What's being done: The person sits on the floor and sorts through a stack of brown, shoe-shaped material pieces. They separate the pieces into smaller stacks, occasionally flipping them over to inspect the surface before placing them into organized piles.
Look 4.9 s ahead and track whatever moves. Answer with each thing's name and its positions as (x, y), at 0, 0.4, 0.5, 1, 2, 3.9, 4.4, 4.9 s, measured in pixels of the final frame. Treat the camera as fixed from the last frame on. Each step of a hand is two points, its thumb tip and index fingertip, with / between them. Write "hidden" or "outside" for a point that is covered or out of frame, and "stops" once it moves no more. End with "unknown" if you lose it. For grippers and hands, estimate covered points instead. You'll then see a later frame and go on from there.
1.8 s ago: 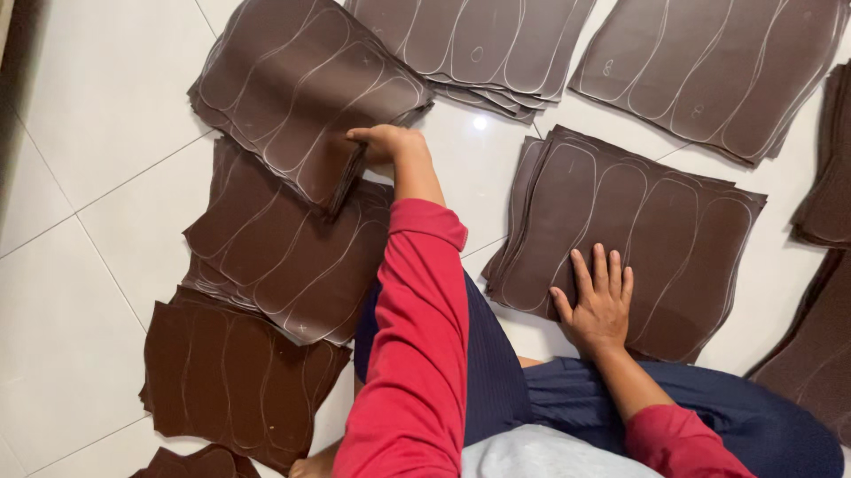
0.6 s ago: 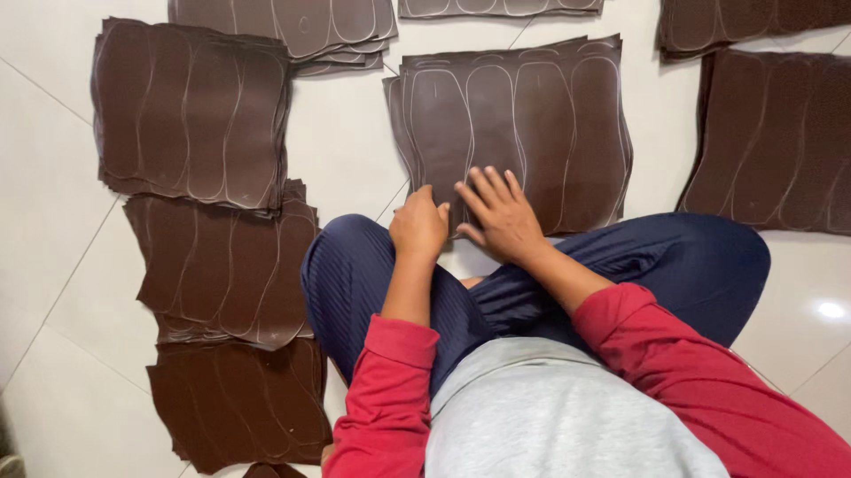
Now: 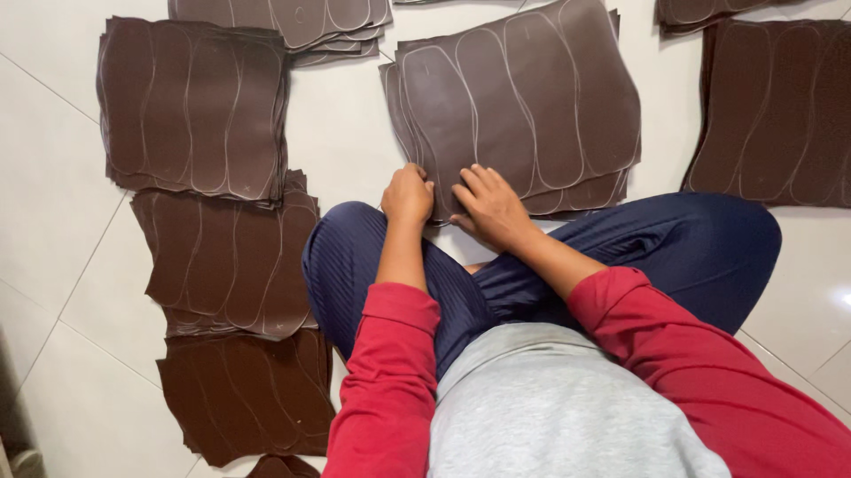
brown sheet with sole outlines: (519, 106) (517, 102) (519, 100) (518, 116) (528, 123) (519, 130) hidden hidden
brown sheet marked 0: (285, 16) (285, 16) (285, 16) (285, 16) (285, 16) outside (507, 124) (511, 127)
left hand: (432, 185)/(420, 175) (436, 183)/(420, 179) (437, 178)/(423, 174) (448, 169)/(446, 166) (456, 167)/(438, 167) (445, 153)/(454, 146) (408, 127)/(428, 142) (444, 144)/(442, 149)
right hand: (454, 223)/(457, 187) (476, 177)/(479, 173) (494, 158)/(495, 158) (457, 204)/(468, 156) (419, 49)/(421, 42) outside (593, 163)/(595, 159) (600, 163)/(604, 158)

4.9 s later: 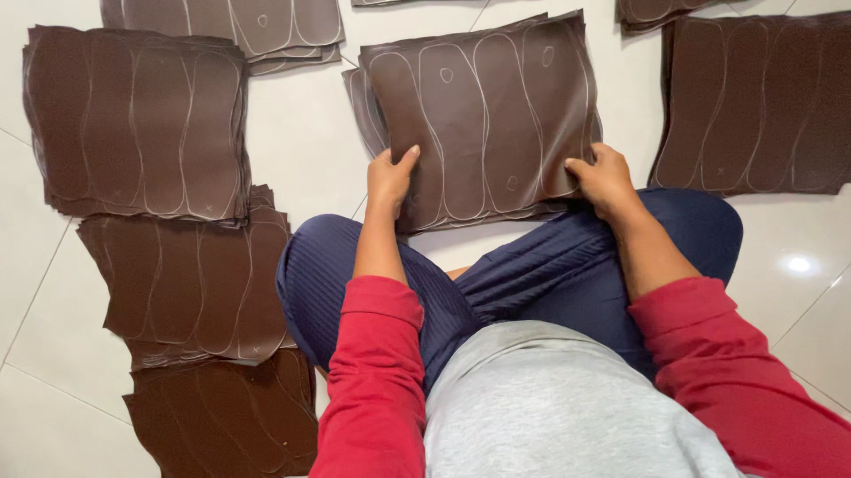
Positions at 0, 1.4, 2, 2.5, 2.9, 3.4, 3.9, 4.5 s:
brown sheet marked 0: (481, 126) (458, 145) (454, 148) (452, 146) (454, 146) (464, 143) hidden hidden
brown sheet marked 5: (665, 8) (665, 8) outside outside outside outside (490, 116) (477, 132)
left hand: (415, 147)/(413, 152) (390, 160)/(376, 159) (388, 166)/(378, 162) (387, 165)/(378, 163) (385, 165)/(380, 161) (397, 159)/(371, 132) (411, 157)/(401, 171) (392, 151)/(389, 167)
right hand: (569, 159)/(573, 153) (623, 53)/(638, 33) (632, 28)/(641, 18) (645, 33)/(639, 22) (606, 39)/(614, 32) outside (428, 235)/(437, 236) (518, 138)/(536, 116)

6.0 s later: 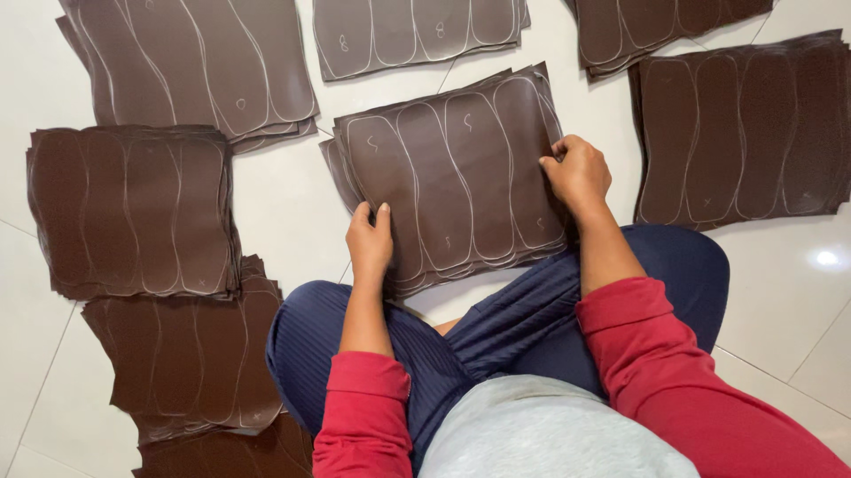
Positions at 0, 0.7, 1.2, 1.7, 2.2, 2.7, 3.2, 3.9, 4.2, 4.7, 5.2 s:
brown sheet marked 5: (455, 179) (439, 175) (439, 176) (441, 177) (441, 176) (442, 175) (448, 181) (449, 258) (461, 247) (464, 254) (464, 254)
brown sheet marked 8: (416, 29) (416, 29) outside outside outside outside (440, 53) (486, 150) (448, 162) (416, 176) (451, 171)
left hand: (385, 204)/(375, 208) (387, 214)/(377, 224) (386, 216)/(378, 222) (385, 217)/(379, 224) (386, 216)/(380, 225) (387, 213)/(377, 228) (393, 206)/(378, 209) (387, 195)/(375, 196) (384, 189)/(382, 197) (374, 192)/(388, 199) (364, 183)/(376, 191)
right hand: (543, 160)/(557, 153) (502, 50)/(525, 40) (501, 51)/(516, 47) (489, 44)/(496, 39) (501, 48)/(515, 43) (492, 5)/outside unknown

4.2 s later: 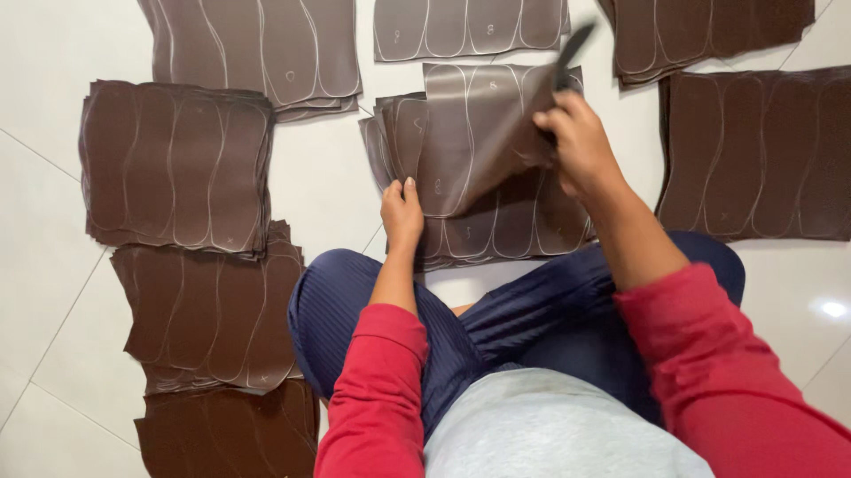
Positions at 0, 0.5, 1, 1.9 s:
brown sheet marked 8: (492, 133) (489, 104) (482, 154) (481, 170)
left hand: (408, 179)/(405, 188) (398, 181)/(410, 191) (390, 171)/(399, 182) (416, 179)/(399, 187)
right hand: (543, 117)/(538, 108) (625, 142)/(614, 121) (576, 187)/(570, 163) (557, 213)/(589, 179)

